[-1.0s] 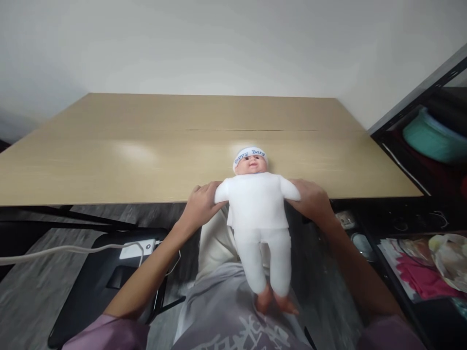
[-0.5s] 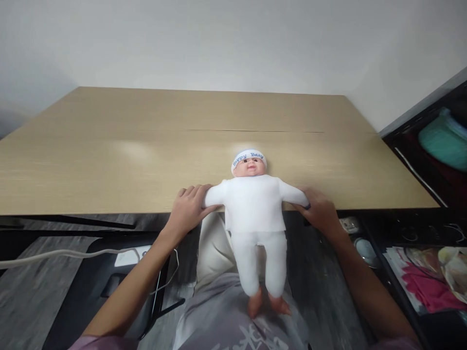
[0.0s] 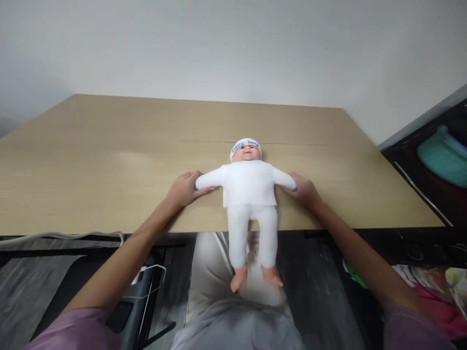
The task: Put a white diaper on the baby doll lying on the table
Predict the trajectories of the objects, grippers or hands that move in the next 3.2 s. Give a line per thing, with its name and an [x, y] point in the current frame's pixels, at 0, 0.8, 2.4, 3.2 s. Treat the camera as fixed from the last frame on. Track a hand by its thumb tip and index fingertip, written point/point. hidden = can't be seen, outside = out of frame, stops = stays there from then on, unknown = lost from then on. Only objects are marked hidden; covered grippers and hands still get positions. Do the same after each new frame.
baby doll in white clothes: [250, 197] [242, 150] [239, 135] [240, 134]
left hand: [214, 188]/[203, 180] [211, 146]/[202, 139] [190, 133]/[189, 138] [184, 132]/[186, 135]
right hand: [281, 185]/[284, 180] [270, 149]/[273, 140] [283, 138]/[284, 139] [287, 139]/[287, 139]

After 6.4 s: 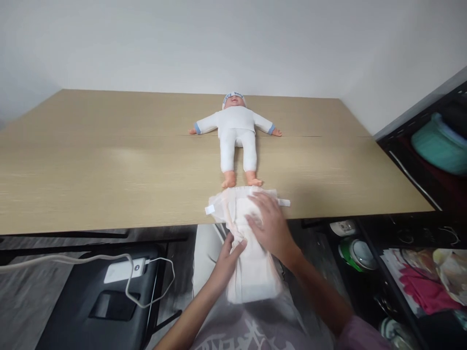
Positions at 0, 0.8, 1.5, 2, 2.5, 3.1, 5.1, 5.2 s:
baby doll in white clothes: [236, 127] [236, 127] [236, 127] [236, 127] [236, 127] [236, 127] [231, 119] [232, 119]
white diaper: [250, 238] [244, 214] [244, 214] [243, 214] [243, 213] [241, 214] hidden [236, 159]
left hand: [245, 238]/[243, 229] [213, 210]/[210, 205] [213, 205]/[206, 206] unknown
right hand: [250, 214]/[247, 195] [231, 219]/[230, 197] [231, 218]/[230, 197] [231, 218]/[231, 197] [231, 218]/[231, 197] [231, 218]/[227, 199] unknown

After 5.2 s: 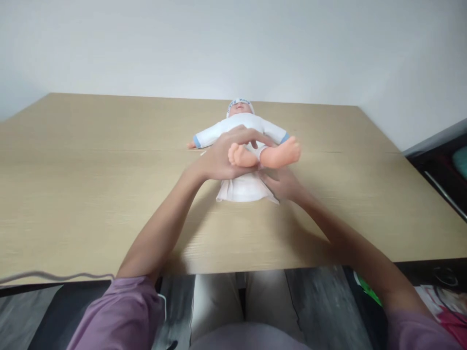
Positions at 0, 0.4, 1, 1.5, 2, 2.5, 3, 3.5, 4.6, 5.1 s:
baby doll in white clothes: [243, 137] [246, 142] [243, 143] [243, 142] [243, 142] [243, 142] [241, 141] [243, 169] [247, 168] [247, 168]
white diaper: [246, 183] [245, 180] [245, 180] [245, 180] [246, 179] [245, 152] [241, 152] [241, 182] [246, 183] [246, 184]
left hand: [262, 167]/[270, 150] [241, 194]/[245, 177] [214, 197]/[228, 188] [219, 191]/[231, 190] [229, 190]/[230, 187] [232, 132]/[232, 135] [233, 129]/[228, 135] [234, 157]/[231, 163] [227, 167]/[227, 158] [222, 168]/[222, 156]
right hand: [257, 172]/[256, 158] [274, 187]/[264, 177] [278, 188]/[265, 190] [275, 191]/[264, 187] [267, 188]/[258, 185] [263, 138]/[259, 144] [253, 131]/[249, 138] [256, 165]/[252, 165] [266, 165]/[261, 161] [268, 165]/[264, 162]

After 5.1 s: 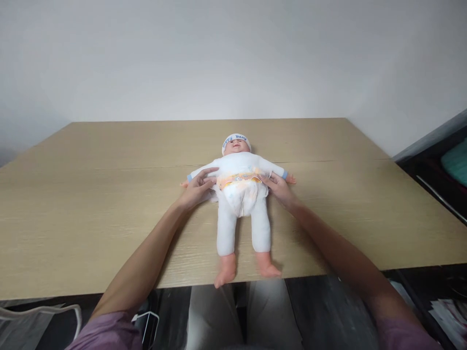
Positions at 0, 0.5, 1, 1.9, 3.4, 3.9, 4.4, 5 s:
left hand: [217, 180]/[219, 170] [236, 164]/[239, 162] [265, 188]/[261, 177] [262, 186]/[259, 163] [226, 177]/[223, 187] [216, 172]/[223, 174] [221, 180]/[212, 173] [239, 215]/[229, 214]
right hand: [259, 177]/[257, 173] [272, 187]/[275, 186] [275, 185]/[281, 192] [259, 192]/[251, 179] [224, 186]/[230, 183] [231, 179]/[232, 184] [243, 181]/[247, 181] [250, 214]/[249, 214]

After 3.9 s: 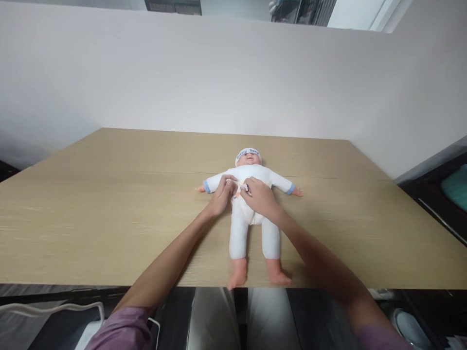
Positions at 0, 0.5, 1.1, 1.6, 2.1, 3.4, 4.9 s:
white diaper: [252, 205] [251, 204] [252, 202] [249, 192] stops
left hand: [232, 180]/[236, 182] [235, 187]/[227, 181] [249, 221]/[240, 220] [247, 206]/[237, 212] [244, 204]/[241, 206] [246, 202]/[241, 201] [242, 194]/[240, 200]
right hand: [243, 187]/[244, 192] [255, 189]/[259, 190] [259, 221]/[259, 221] [253, 211]/[252, 206] [254, 210]/[251, 205] [253, 211]/[251, 206] [261, 200]/[265, 201]

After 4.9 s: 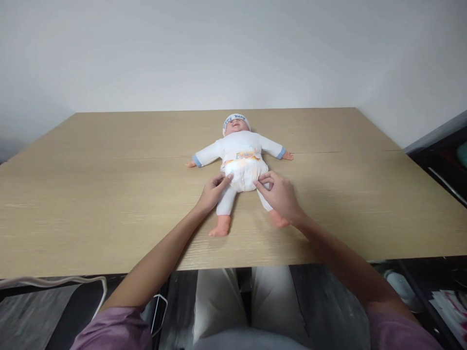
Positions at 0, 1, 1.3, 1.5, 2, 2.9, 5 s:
baby doll in white clothes: [242, 157] [242, 157] [242, 157] [242, 157] [241, 159] outside outside
white diaper: [244, 172] [243, 172] [243, 172] [244, 171] [243, 174] outside hidden
left hand: [234, 175]/[234, 183] [233, 176]/[230, 183] [227, 184]/[227, 180] [216, 180]/[214, 176] [218, 158]/[213, 147] outside outside
right hand: [256, 181]/[260, 182] [253, 181]/[256, 182] [265, 185]/[262, 180] [277, 172]/[277, 166] [266, 154]/[269, 145] [280, 302]/[266, 286] unknown

